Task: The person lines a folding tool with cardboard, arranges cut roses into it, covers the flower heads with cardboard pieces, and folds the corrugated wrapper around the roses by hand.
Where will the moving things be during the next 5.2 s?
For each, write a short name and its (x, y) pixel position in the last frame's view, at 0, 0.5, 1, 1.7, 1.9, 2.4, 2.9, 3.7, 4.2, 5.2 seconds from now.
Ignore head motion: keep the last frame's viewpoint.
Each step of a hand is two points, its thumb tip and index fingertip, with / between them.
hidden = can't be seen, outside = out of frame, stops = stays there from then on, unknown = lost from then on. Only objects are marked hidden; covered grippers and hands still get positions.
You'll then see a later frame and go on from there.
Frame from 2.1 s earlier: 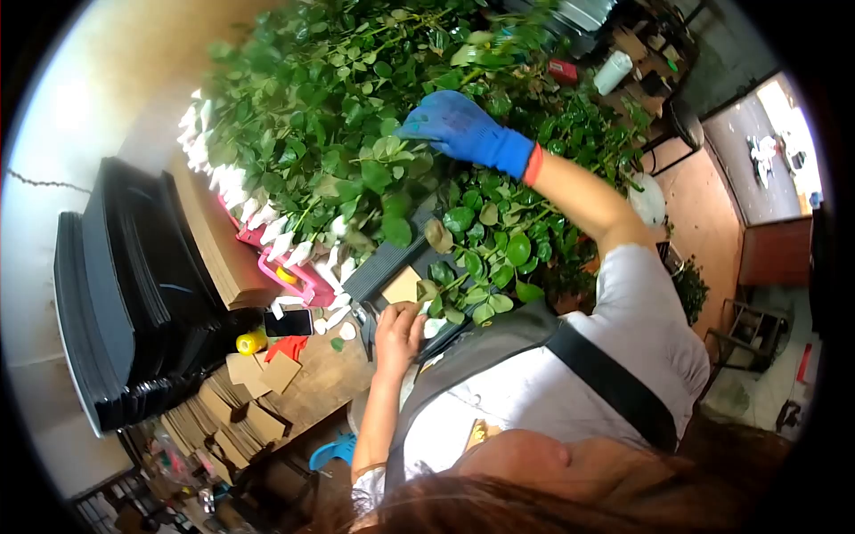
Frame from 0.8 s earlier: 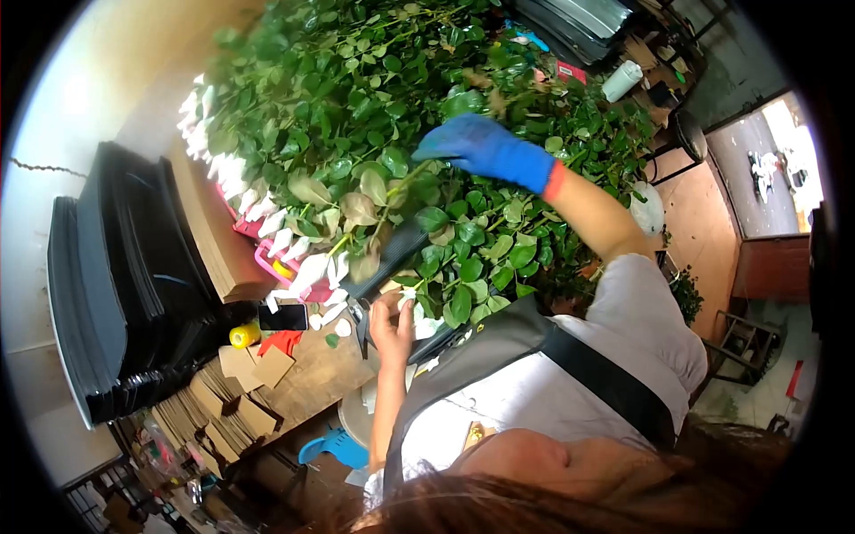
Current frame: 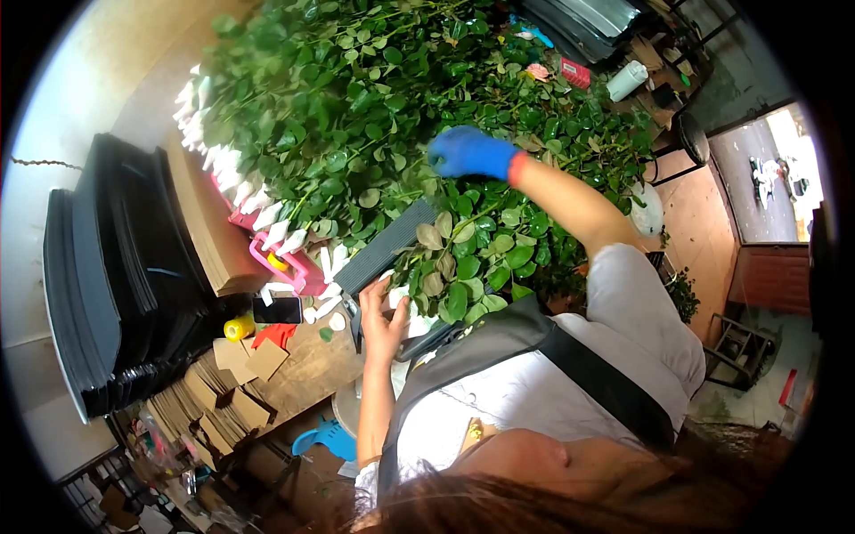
long-stemmed pink rose: hidden hidden hidden (422, 211) (420, 246) (471, 230) (441, 236) (437, 235) (445, 233) (447, 240)
white mesh bud sleeves: hidden hidden hidden (237, 388) (322, 418) (401, 293) (381, 284) (355, 306) (333, 352) (384, 342)
left hand: (407, 300)/(389, 277) (406, 301)/(391, 276) (404, 300)/(391, 276) (406, 300)/(391, 274) (400, 297)/(384, 275) (406, 306)/(387, 277) (390, 298)/(372, 287) (367, 292)/(368, 298) (340, 327)/(347, 335) (392, 327)/(390, 336)
right hand: (445, 173)/(439, 166) (446, 167)/(436, 156) (454, 176)/(451, 175) (432, 196)/(409, 187) (430, 218)/(399, 227) (517, 204)/(488, 185) (411, 267)/(421, 246) (409, 278)/(410, 260) (414, 278)/(416, 255) (425, 294)/(418, 266)

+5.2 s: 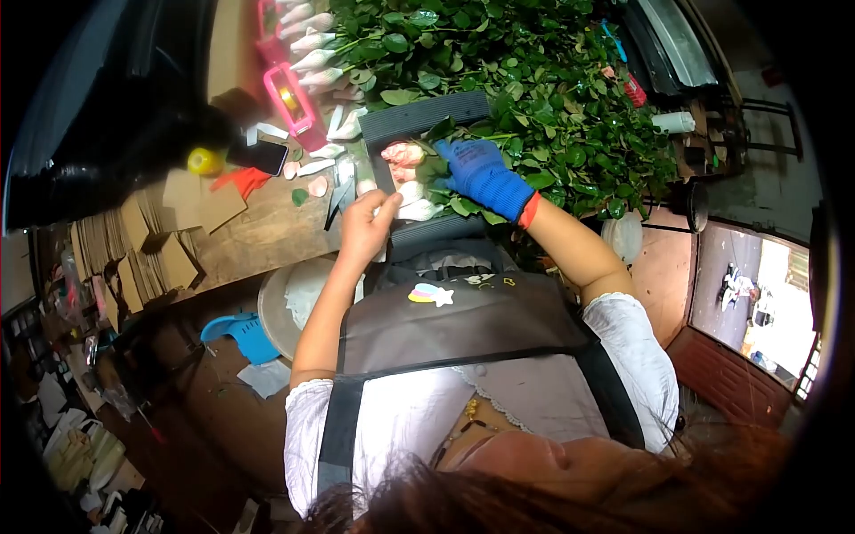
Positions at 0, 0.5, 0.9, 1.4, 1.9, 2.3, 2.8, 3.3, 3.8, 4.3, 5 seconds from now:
white mesh bud sleeves: (378, 214) (362, 260) (388, 249) (324, 309) hidden hidden hidden hidden hidden hidden hidden
left hand: (396, 198)/(386, 210) (364, 223)/(352, 233) (400, 205)/(400, 214) (324, 296)/(313, 295) (424, 216)/(390, 168) (424, 218)/(390, 169) (422, 199)/(394, 164) (418, 183)/(403, 172) (416, 184)/(397, 168) (413, 165)/(401, 155) (414, 169)/(400, 162)
right hand: (440, 183)/(447, 153) (448, 194)/(443, 169) (446, 209)/(443, 193) (444, 199)/(444, 198) (443, 203)/(438, 190) (442, 190)/(443, 187) (438, 185)/(442, 176) (437, 181)/(445, 170) (427, 161)/(429, 150) (434, 174)/(436, 162) (413, 153)/(419, 145)

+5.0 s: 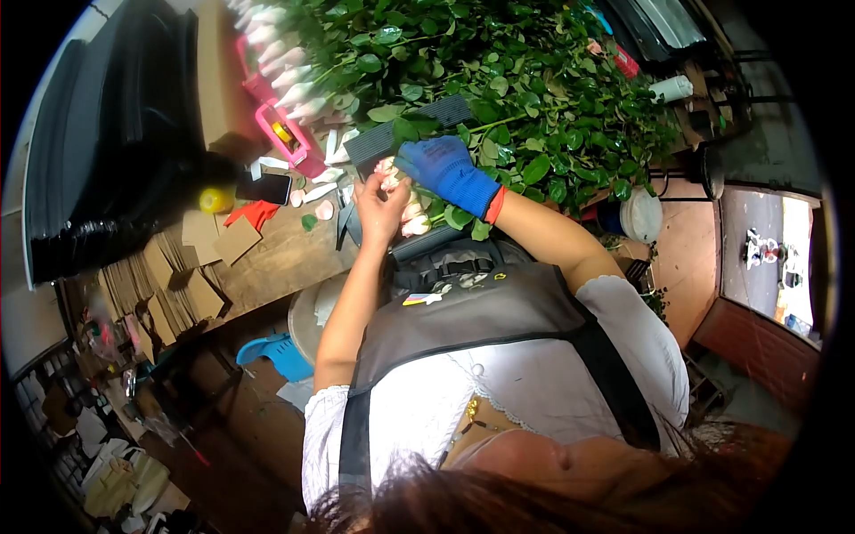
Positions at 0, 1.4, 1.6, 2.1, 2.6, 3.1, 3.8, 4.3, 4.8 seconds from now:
dark corrugated wrapper: (425, 176) (425, 176) (425, 176) (425, 176) (436, 197) (427, 185) stops
brown cardboard piece: (238, 242) (197, 234) (381, 209) (410, 189) (410, 191) (411, 166) (400, 170) (392, 174) hidden
left hand: (407, 183)/(393, 178) (224, 234)/(212, 221) (350, 215)/(335, 195) (425, 224)/(405, 158) (425, 228)/(403, 166) (404, 185)/(403, 168) (428, 237)/(422, 202) (430, 235)/(423, 199) (428, 239)/(415, 214)
right hand: (404, 168)/(409, 159) (425, 218)/(414, 190) (398, 214)/(393, 195) (423, 181)/(437, 181) (497, 248)/(487, 231) (426, 180)/(430, 172) (431, 196)/(410, 185) (405, 157)/(390, 135) (428, 191)/(407, 177)

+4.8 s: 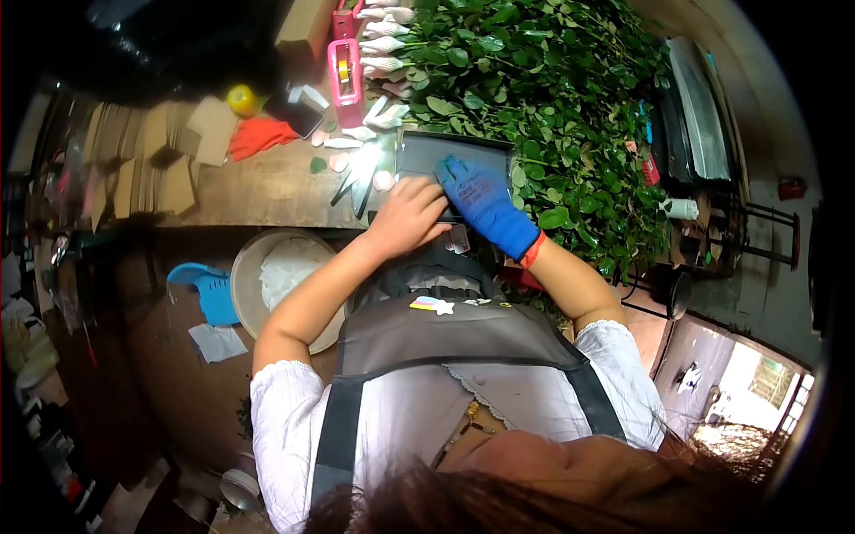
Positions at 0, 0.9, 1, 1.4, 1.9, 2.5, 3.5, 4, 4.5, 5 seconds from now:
black stapler: hidden (383, 186) (386, 188) (372, 184) hidden hidden (397, 205) (533, 179) (520, 212) (543, 202)
left hand: (437, 226)/(440, 197) (369, 207)/(377, 180) (370, 206)/(375, 184) (371, 213)/(372, 191) (360, 221)/(361, 215) (346, 159)/(349, 153) (417, 230)/(402, 174) (468, 213)/(483, 154) (468, 207)/(478, 160) (483, 214)/(476, 158)
right hand: (453, 187)/(441, 166) (450, 194)/(443, 166) (451, 193)/(443, 165) (453, 194)/(443, 164) (455, 220)/(441, 163) (453, 217)/(442, 163) (408, 247)/(409, 168) (514, 204)/(535, 177) (518, 240)/(531, 210) (525, 232)/(537, 203)

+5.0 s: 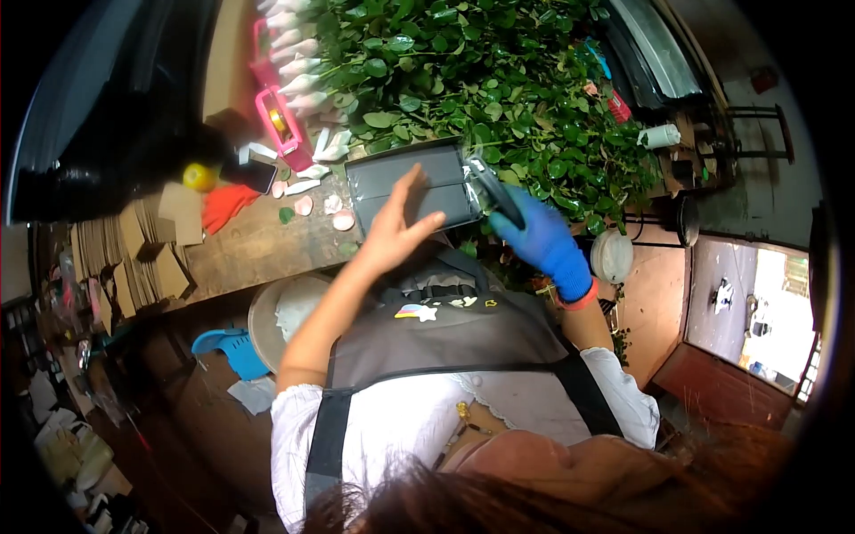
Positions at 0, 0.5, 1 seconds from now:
black stapler: (496, 191) (322, 223) (316, 207)
left hand: (440, 223)/(418, 168) (325, 236)/(311, 204) (299, 167)/(282, 160)
right hand: (487, 228)/(493, 192) (500, 222)/(500, 215) (518, 195)/(518, 177)

